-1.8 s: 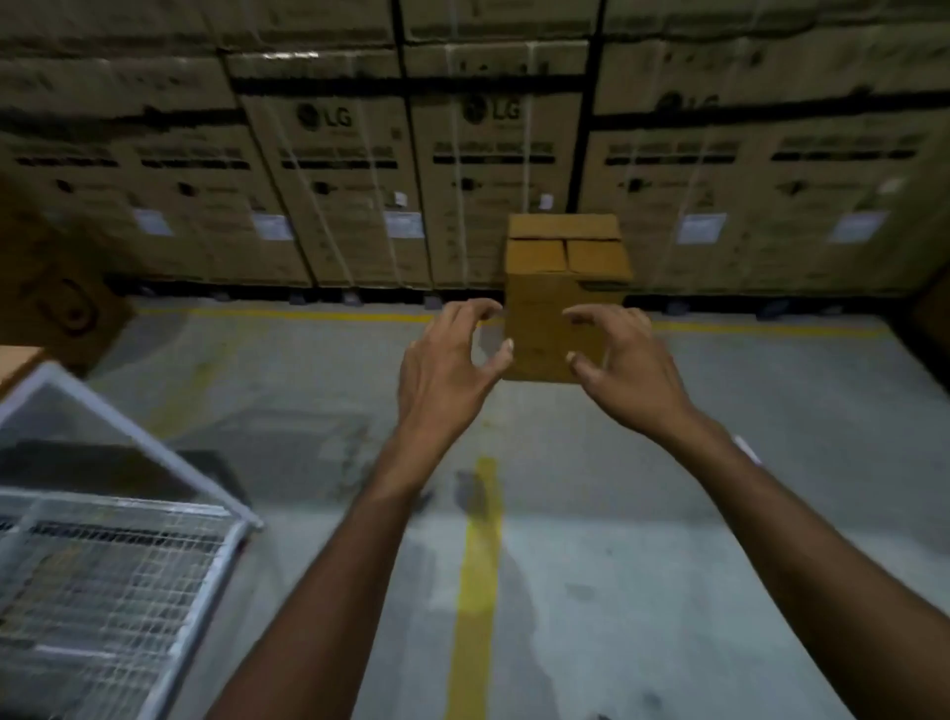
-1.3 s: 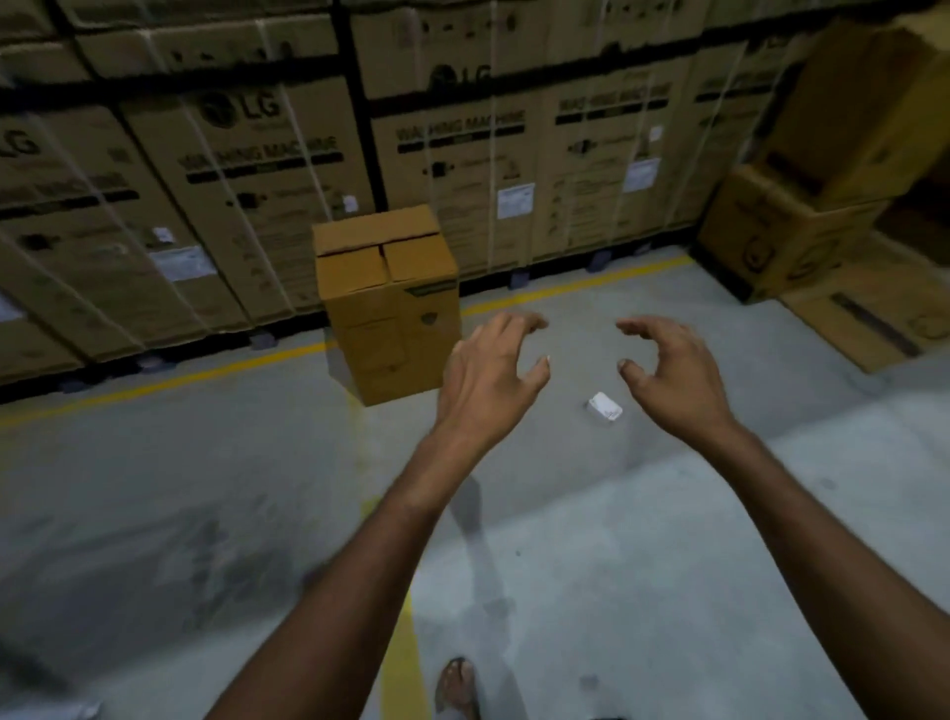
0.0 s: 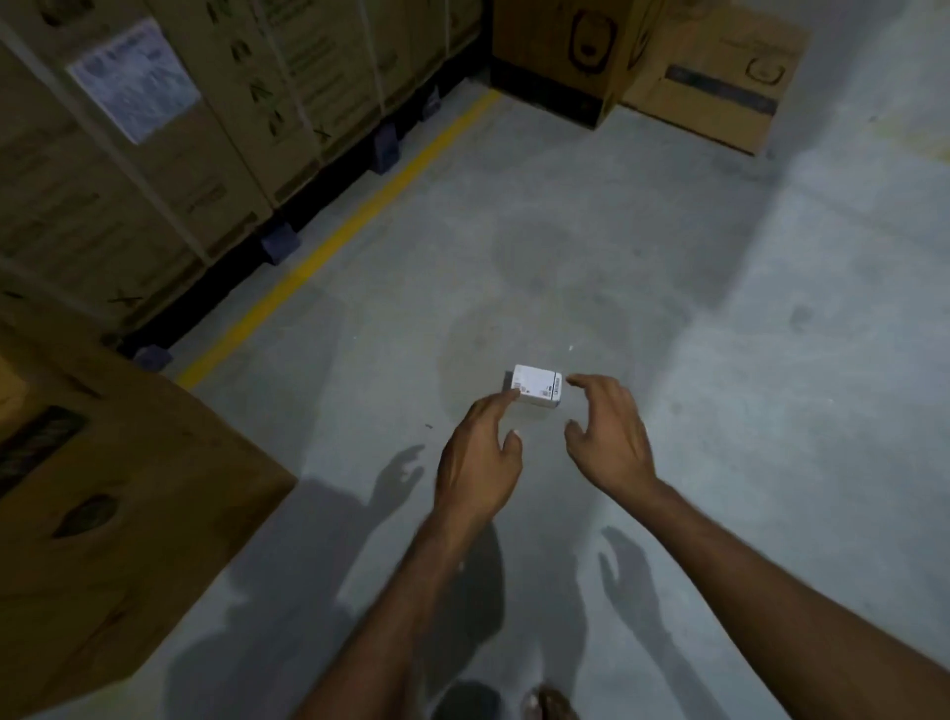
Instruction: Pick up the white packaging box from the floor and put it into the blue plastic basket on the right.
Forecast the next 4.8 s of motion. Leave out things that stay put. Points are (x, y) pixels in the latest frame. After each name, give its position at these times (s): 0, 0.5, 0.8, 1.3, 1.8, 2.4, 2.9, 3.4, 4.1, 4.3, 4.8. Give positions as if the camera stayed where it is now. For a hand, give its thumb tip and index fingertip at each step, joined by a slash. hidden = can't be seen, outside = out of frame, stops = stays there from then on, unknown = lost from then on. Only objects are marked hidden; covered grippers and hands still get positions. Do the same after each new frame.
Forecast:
white power bank box: (536, 384) (526, 388) (525, 382) (486, 373) (367, 125) hidden hidden hidden hidden hidden hidden
left hand: (511, 429)/(511, 386) (500, 414)/(502, 388) (504, 420)/(506, 392) (468, 358)/(461, 353) (218, 48)/(306, 157) unknown
right hand: (576, 430)/(573, 382) (532, 416)/(538, 373) (527, 407)/(534, 368) (491, 394)/(497, 347) (373, 130)/outside unknown

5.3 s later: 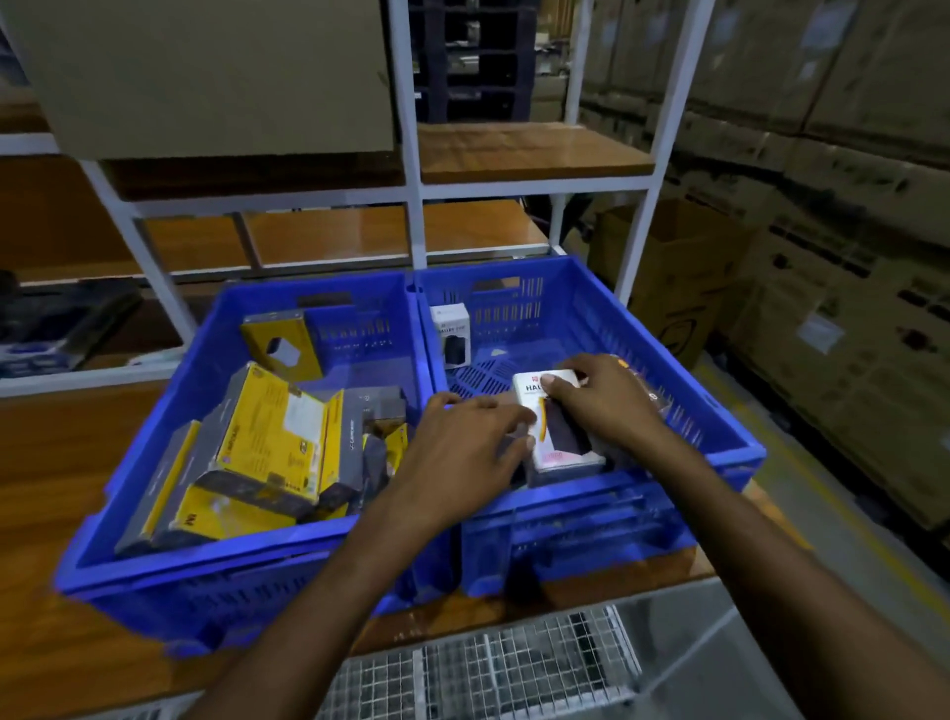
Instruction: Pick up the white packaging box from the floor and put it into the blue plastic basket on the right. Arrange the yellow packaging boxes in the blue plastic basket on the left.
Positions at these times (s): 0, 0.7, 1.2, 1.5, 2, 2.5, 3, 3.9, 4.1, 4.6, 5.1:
white power bank box: (557, 425) (508, 429) stops
yellow and grey Lapcare box: (267, 439) (267, 439) (266, 441) (259, 426) (293, 357) (267, 301) (222, 255) (248, 287) (238, 318) (275, 332) (255, 351)
left hand: (535, 432)/(535, 413) (403, 377)/(395, 386) (197, 390)/(229, 365) (207, 397)/(240, 363) (266, 331)/(280, 310) (228, 286)/(234, 281) (159, 274)/(209, 288) (232, 318)/(202, 277) (235, 343)/(223, 298) (211, 357)/(200, 316) (204, 357)/(221, 341)
right hand: (540, 379)/(552, 386) (412, 395)/(406, 380) (201, 460)/(241, 368) (209, 496)/(243, 366) (288, 309)/(282, 318) (295, 273)/(306, 255) (248, 287)/(262, 246) (268, 313)/(277, 268) (265, 333)/(264, 293) (304, 359)/(314, 331) (318, 373)/(322, 361)

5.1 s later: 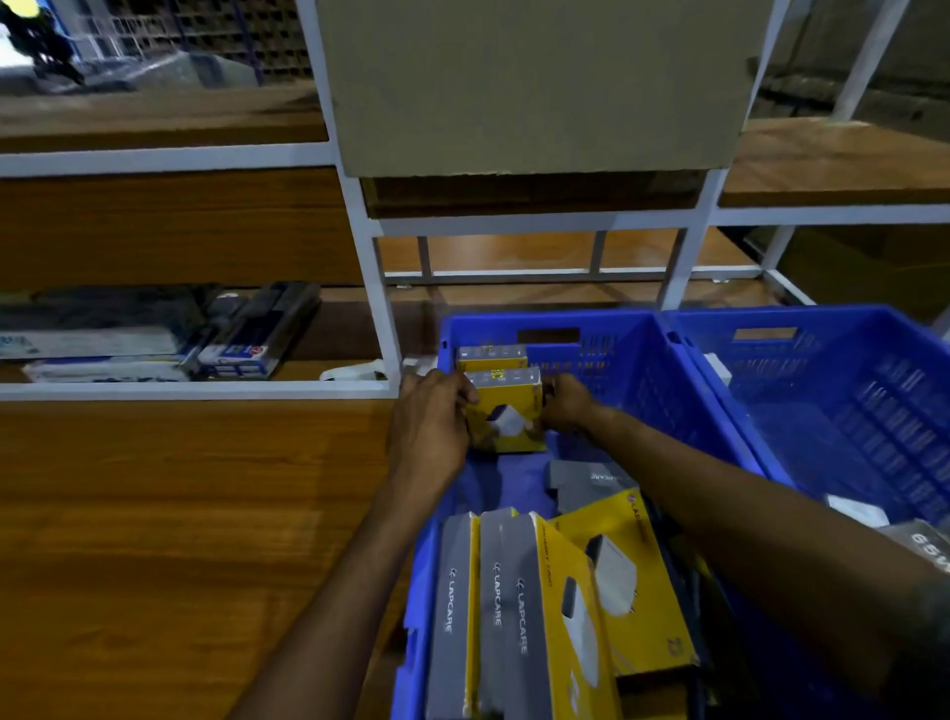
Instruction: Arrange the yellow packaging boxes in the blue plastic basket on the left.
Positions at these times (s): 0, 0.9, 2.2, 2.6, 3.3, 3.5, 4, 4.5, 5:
yellow and grey Lapcare box: (503, 410) (562, 379) (573, 387) stops
yellow and grey Lapcare box: (561, 621) (561, 621) (559, 618) (579, 551) (550, 399) (554, 397) (544, 405) (523, 404) (497, 417)
left hand: (452, 414)/(474, 397) (519, 429)/(512, 408) (557, 537)/(546, 519) (532, 456)/(534, 430) (509, 439)/(483, 405) (520, 440)/(486, 406) (474, 433)/(468, 402) (447, 428)/(420, 360) (451, 430)/(472, 425)
right hand: (538, 427)/(539, 409) (588, 380)/(597, 382) (568, 596)/(537, 530) (580, 507)/(563, 468) (578, 373)/(572, 331) (572, 382)/(572, 327) (569, 434)/(564, 360) (548, 430)/(554, 381) (514, 427)/(519, 393)

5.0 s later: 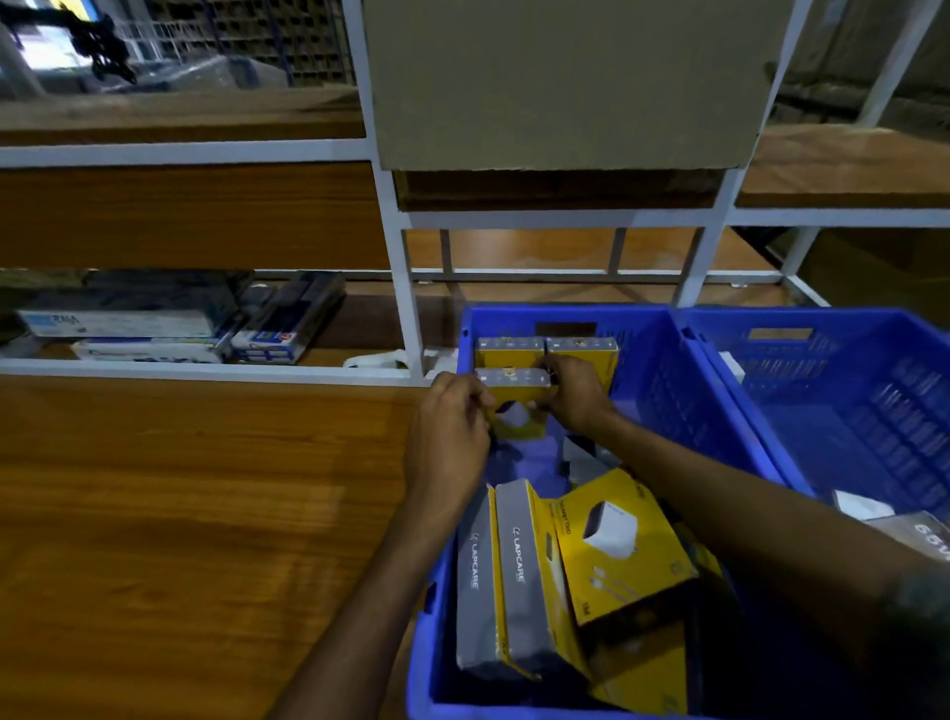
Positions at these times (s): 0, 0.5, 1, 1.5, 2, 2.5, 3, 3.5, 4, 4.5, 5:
yellow and grey Lapcare box: (619, 545) (619, 545) (619, 545) (623, 497) (611, 408) (641, 365) (589, 386) (589, 382) (600, 396) stops
yellow and grey Lapcare box: (583, 456) (583, 456) (583, 456) (583, 456) (583, 456) (583, 456) (583, 456) (583, 456) (613, 436) (617, 410) (627, 450)
left hand: (470, 409)/(491, 403) (474, 408)/(492, 408) (538, 437)/(540, 430) (569, 435)/(561, 418) (556, 436)/(555, 387) (519, 415)/(520, 376) (530, 414)/(531, 387) (535, 415)/(538, 400) (545, 424)/(551, 411) (546, 402)/(516, 354) (549, 424)/(544, 373)
right hand: (529, 414)/(534, 382) (521, 391)/(549, 385) (579, 445)/(604, 444) (628, 437)/(646, 440) (633, 429)/(651, 374) (653, 382)/(676, 344) (614, 384)/(619, 369) (608, 401)/(628, 386) (616, 449)/(597, 396) (623, 376)/(608, 346) (575, 423)/(577, 341)

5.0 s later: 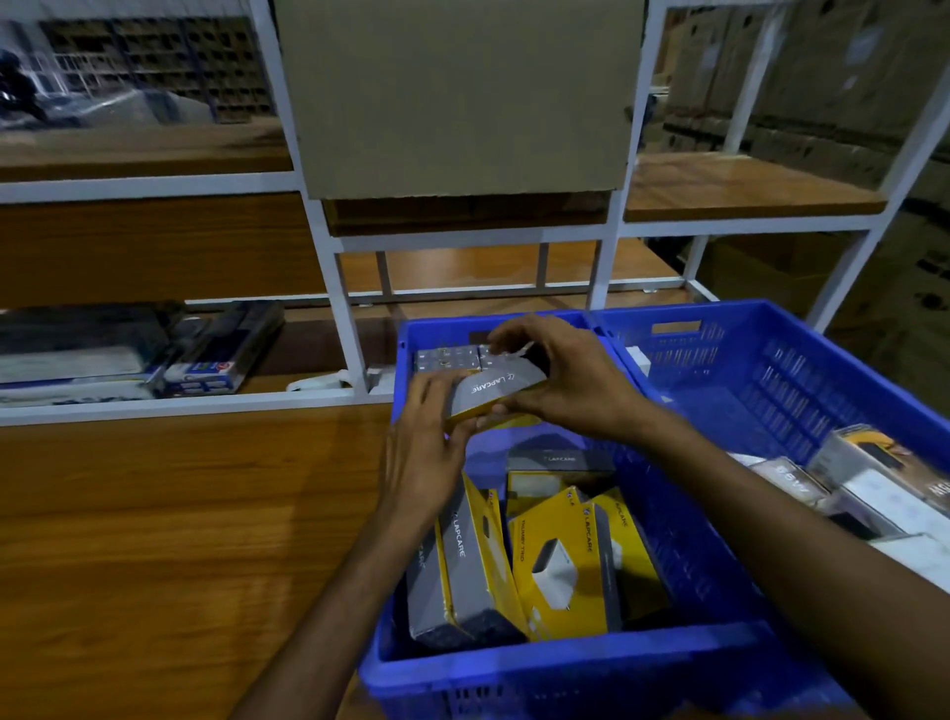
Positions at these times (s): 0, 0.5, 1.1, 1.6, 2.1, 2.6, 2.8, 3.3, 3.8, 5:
yellow and grey Lapcare box: (496, 392) (493, 372) (459, 394) (436, 397) (445, 399) stops
yellow and grey Lapcare box: (560, 472) (560, 472) (560, 472) (560, 472) (560, 472) (541, 466) (543, 464) (507, 387) (480, 381) (500, 349)
left hand: (477, 414)/(469, 369) (414, 417)/(394, 365) (413, 406)/(374, 371) (410, 404)/(374, 371) (414, 401)/(391, 375) (456, 413)/(453, 401) (466, 416)/(464, 408) (468, 409)/(477, 390) (472, 384)/(455, 363) (402, 371)/(401, 370)
right hand: (498, 409)/(493, 337) (528, 403)/(518, 380) (460, 365)/(477, 329) (445, 417)/(443, 381) (455, 414)/(485, 405) (532, 487)/(524, 449) (548, 471)/(552, 442) (536, 366)/(513, 365) (524, 341)/(510, 391) (554, 374)/(559, 333)

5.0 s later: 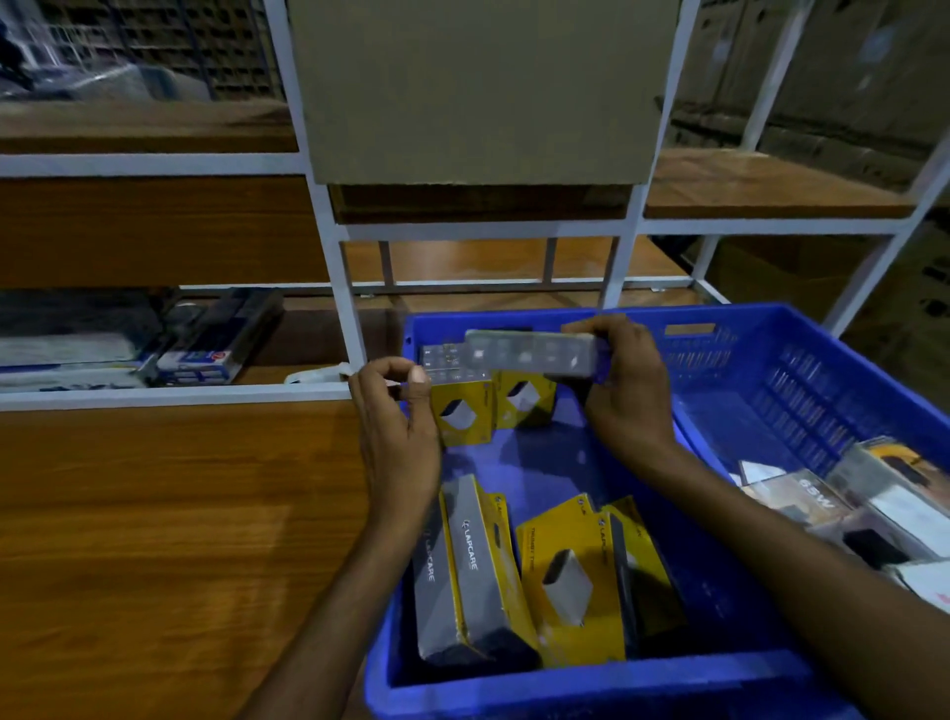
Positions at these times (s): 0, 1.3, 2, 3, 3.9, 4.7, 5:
yellow and grey Lapcare box: (531, 355) (529, 399) stops
yellow and grey Lapcare box: (490, 570) (490, 570) (490, 570) (543, 497) (514, 405) (463, 425) (460, 420)
left hand: (414, 371)/(412, 370) (472, 404)/(467, 396) (480, 413)/(477, 408) (512, 470)/(493, 461) (449, 433)/(455, 387) (430, 428)/(430, 407) (431, 429)/(434, 414)
right hand: (572, 377)/(580, 334) (540, 417)/(553, 399) (550, 419)/(563, 414) (528, 441)/(516, 415) (561, 416)/(547, 373) (464, 440)/(495, 438) (471, 437)/(501, 439)

